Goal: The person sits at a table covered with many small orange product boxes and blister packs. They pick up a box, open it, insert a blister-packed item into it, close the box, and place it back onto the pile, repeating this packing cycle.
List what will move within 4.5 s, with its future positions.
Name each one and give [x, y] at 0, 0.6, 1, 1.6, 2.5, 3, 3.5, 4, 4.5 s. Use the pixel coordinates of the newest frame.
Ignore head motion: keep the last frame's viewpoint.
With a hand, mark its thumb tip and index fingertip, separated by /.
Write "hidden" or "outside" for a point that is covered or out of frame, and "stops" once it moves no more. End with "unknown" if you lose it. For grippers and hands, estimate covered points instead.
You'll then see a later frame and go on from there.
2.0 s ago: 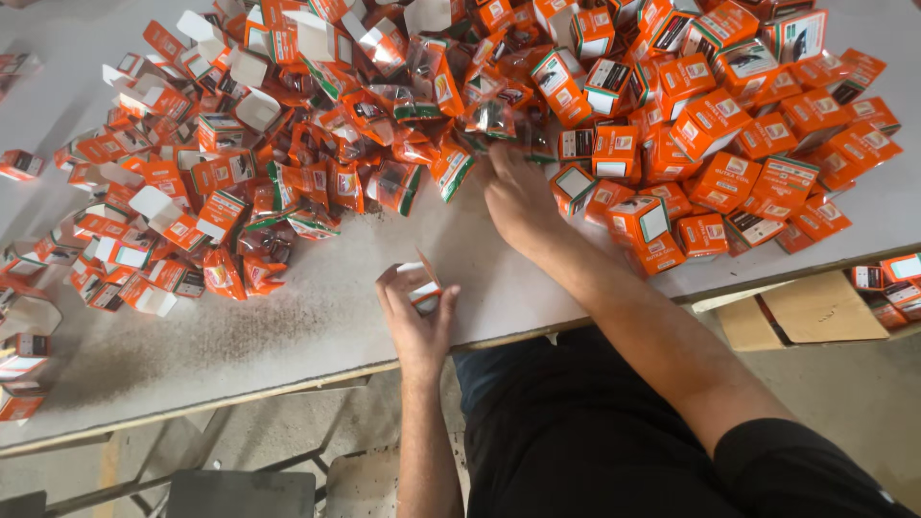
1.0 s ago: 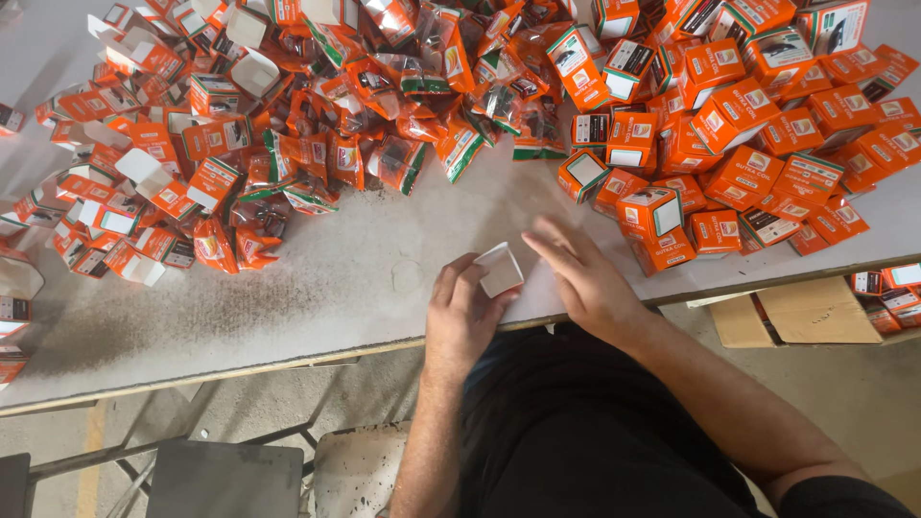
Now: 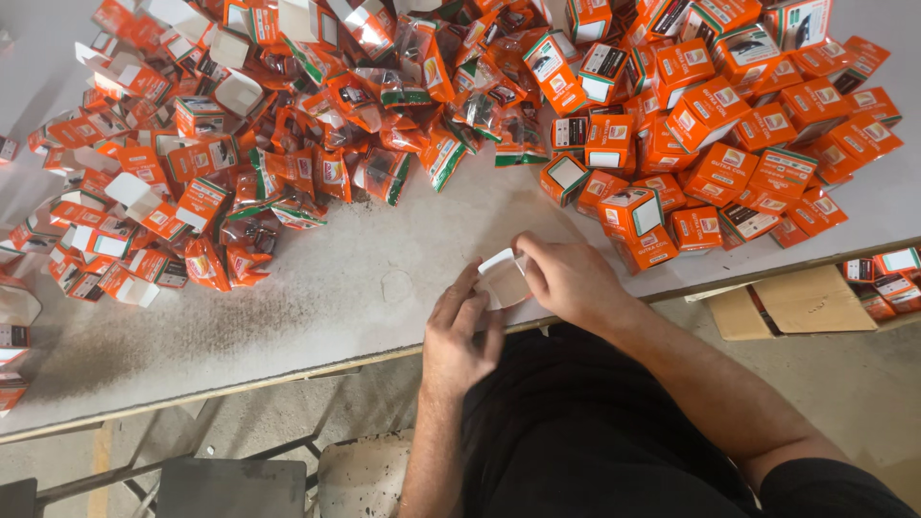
small orange product box: [504, 281] [501, 268] [514, 270] [514, 271] [513, 279] [522, 289] [519, 282] [846, 146] [779, 89]
left hand: [495, 311]/[485, 296] [518, 303]/[495, 249] [531, 296]/[505, 253] [532, 302]/[509, 260] [520, 312]/[510, 291] [521, 311]/[495, 290] [524, 311]/[519, 293] [496, 265]/[496, 226] [530, 55]/[541, 18]
right hand: [526, 260]/[521, 250] [514, 304]/[517, 255] [540, 309]/[520, 258] [530, 285]/[526, 265] [534, 291]/[524, 265] [538, 311]/[520, 282] [532, 313]/[520, 291] [831, 188]/[868, 151] [582, 271]/[574, 256]

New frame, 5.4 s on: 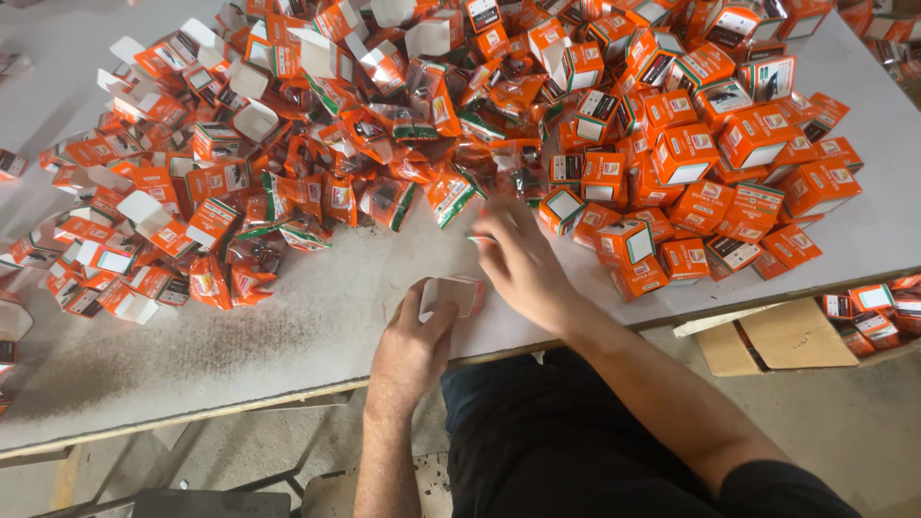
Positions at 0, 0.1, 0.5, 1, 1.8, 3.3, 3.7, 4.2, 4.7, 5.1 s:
small orange product box: [453, 298] [459, 298] [500, 298] [510, 300] [516, 292] [516, 298] [520, 297] [529, 310] stops
orange and green plastic packet: hidden hidden [548, 292] [542, 295] [531, 301] hidden hidden hidden hidden hidden
left hand: [447, 328]/[451, 308] [445, 330]/[460, 305] [489, 338]/[495, 323] [526, 340]/[497, 309] [524, 328]/[507, 285] [531, 326]/[516, 305] [531, 327]/[519, 310] [528, 333]/[502, 308] [534, 330]/[507, 307] [537, 333]/[524, 313]
right hand: [484, 245]/[480, 230] [516, 270]/[502, 248] [525, 298]/[531, 266] [522, 285]/[521, 274] [527, 330]/[516, 281] [535, 319]/[530, 283] [539, 305]/[532, 287] [537, 331]/[522, 302] [537, 322]/[525, 307] [540, 326]/[532, 313]

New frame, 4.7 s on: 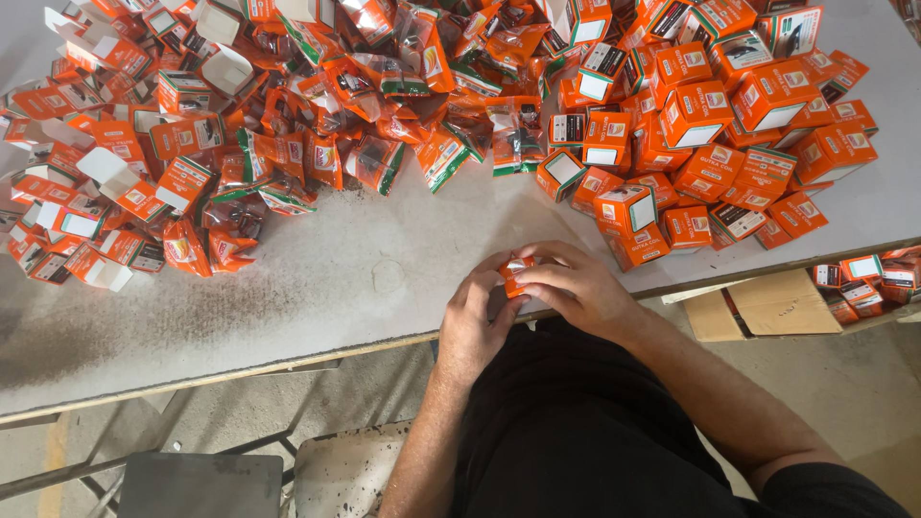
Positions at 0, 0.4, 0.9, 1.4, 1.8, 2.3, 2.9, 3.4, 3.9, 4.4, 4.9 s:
small orange product box: [517, 276] [522, 276] [529, 283] [580, 228] [627, 177] stops
small orange product box: outside outside outside outside outside [291, 3] [405, 178] [471, 299] [496, 287] [498, 273] [499, 278]
orange and green plastic packet: [442, 157] [442, 157] [442, 157] [422, 164] [473, 217] [508, 295] [524, 305] [536, 313] [529, 306] [522, 298] [513, 290]
left hand: [527, 299]/[499, 276] [529, 303]/[517, 282] [491, 287]/[492, 256] [437, 191]/[436, 182] [470, 251]/[473, 231] [329, 40]/[301, 16] [422, 203]/[410, 166] [492, 317]/[459, 294] [486, 314]/[489, 295] [508, 301]/[482, 273] [508, 308]/[497, 265]
right hand: [530, 291]/[518, 276] [533, 296]/[525, 282] [548, 307]/[524, 293] [584, 187]/[595, 161] [487, 289]/[479, 248] [504, 335]/[488, 287] [523, 296]/[503, 271] [505, 319]/[530, 310] [528, 285]/[522, 269] [529, 305]/[537, 270] [511, 312]/[508, 286]

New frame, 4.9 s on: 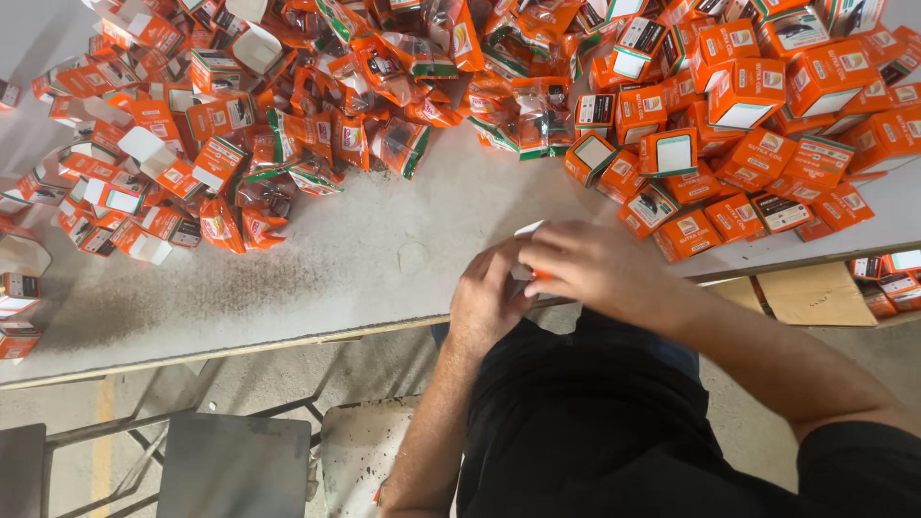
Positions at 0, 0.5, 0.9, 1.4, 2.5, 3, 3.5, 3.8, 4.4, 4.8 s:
small orange product box: [527, 256] [533, 254] [532, 256] [532, 254] [541, 267] [637, 238] [722, 171] stops
small orange product box: outside outside outside outside outside outside outside outside outside [536, 263]
orange and green plastic packet: [422, 55] [422, 55] [422, 55] [422, 55] [422, 55] [422, 55] [437, 37] [515, 230] [519, 270] [567, 256]
left hand: [532, 285]/[523, 241] [542, 291]/[531, 242] [541, 290]/[519, 258] [539, 287]/[529, 262] [543, 294]/[531, 268] [508, 279]/[504, 249] [440, 56]/[444, 33] [495, 196]/[506, 178] [438, 58]/[401, 37] [526, 295]/[517, 268]
right hand: [537, 290]/[534, 264] [550, 279]/[541, 243] [533, 265]/[536, 253] [552, 278]/[548, 254] [548, 285]/[536, 268] [634, 258]/[638, 239] [621, 271]/[629, 251] [509, 268]/[508, 201] [518, 277]/[518, 264] [547, 259]/[550, 238]

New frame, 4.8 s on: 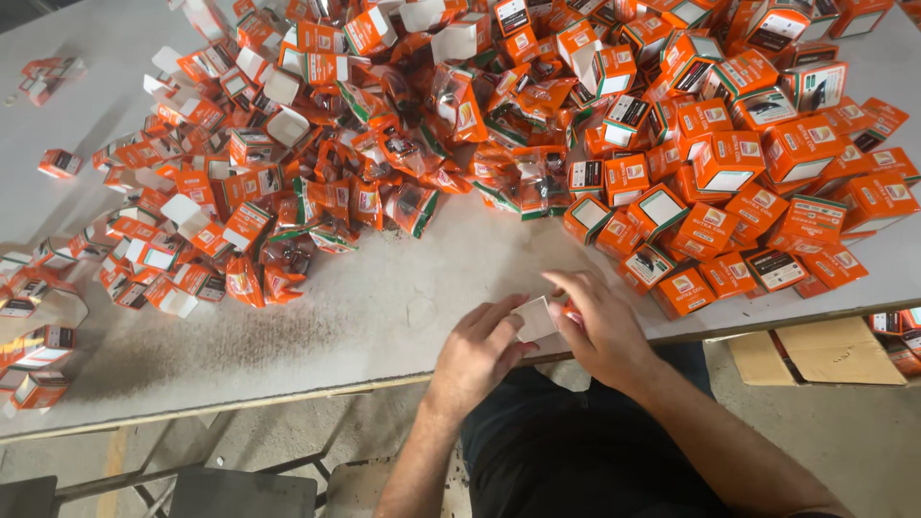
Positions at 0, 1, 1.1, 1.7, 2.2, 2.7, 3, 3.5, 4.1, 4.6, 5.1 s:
small orange product box: [534, 319] [555, 305] [554, 304] [545, 301] [546, 306] [547, 304] [554, 322] [552, 318] [767, 192] stops
orange and green plastic packet: [570, 311] [628, 296] [614, 299] [554, 310] [548, 312] hidden hidden hidden hidden hidden hidden
orange and green plastic packet: hidden hidden hidden hidden hidden hidden hidden hidden hidden [482, 225] [506, 306]
left hand: [532, 349]/[521, 322] [557, 332]/[542, 289] [559, 334]/[542, 287] [560, 337]/[545, 296] [561, 338]/[538, 313] [556, 338]/[550, 316] [553, 346]/[535, 329] [553, 349]/[547, 332] [465, 255]/[484, 216] [468, 219]/[469, 205] [382, 52]/outside
right hand: [550, 314]/[553, 294] [610, 320]/[635, 279] [594, 327]/[622, 283] [573, 338]/[556, 295] [563, 308]/[561, 301] [566, 335]/[555, 307] [575, 334]/[554, 304] [565, 352]/[558, 327] [763, 215]/[786, 190] [524, 312]/[528, 256] [517, 344]/[500, 312]

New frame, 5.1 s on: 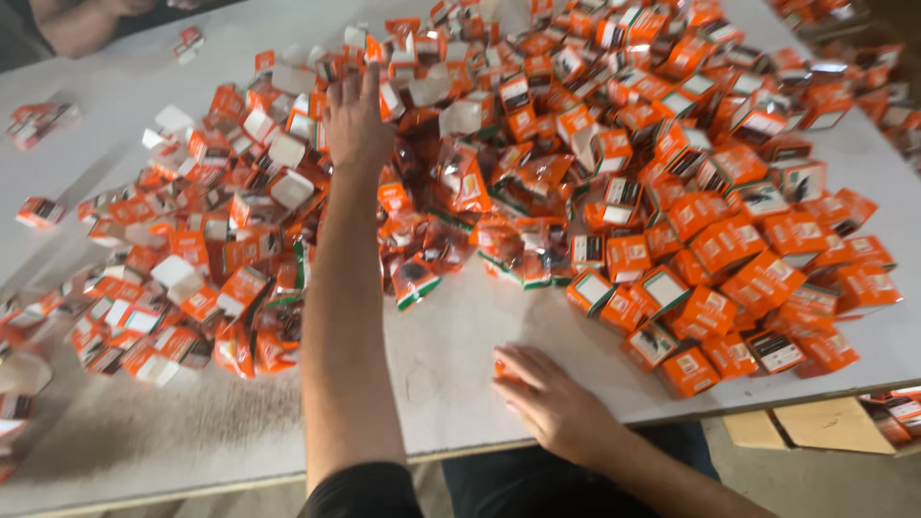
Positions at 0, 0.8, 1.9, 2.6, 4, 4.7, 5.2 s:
small orange product box: [377, 89] [526, 365] [526, 358] [528, 354] [529, 375] [634, 330] [634, 317]
small orange product box: [609, 150] [609, 150] [609, 150] hidden hidden hidden [431, 210]
orange and green plastic packet: [504, 370] [560, 368] [531, 375] hidden hidden hidden hidden
left hand: [385, 120]/[373, 65] [511, 406]/[511, 370] [535, 394]/[525, 357] [527, 395]/[528, 365] [535, 403]/[508, 378] [576, 126]/[590, 100] [440, 237]/[392, 187]
right hand: [515, 410]/[498, 377] [533, 358]/[542, 333] [531, 384]/[534, 363] [535, 363]/[542, 343] [540, 406]/[528, 389] [641, 356]/[647, 338] [470, 279]/[463, 245]

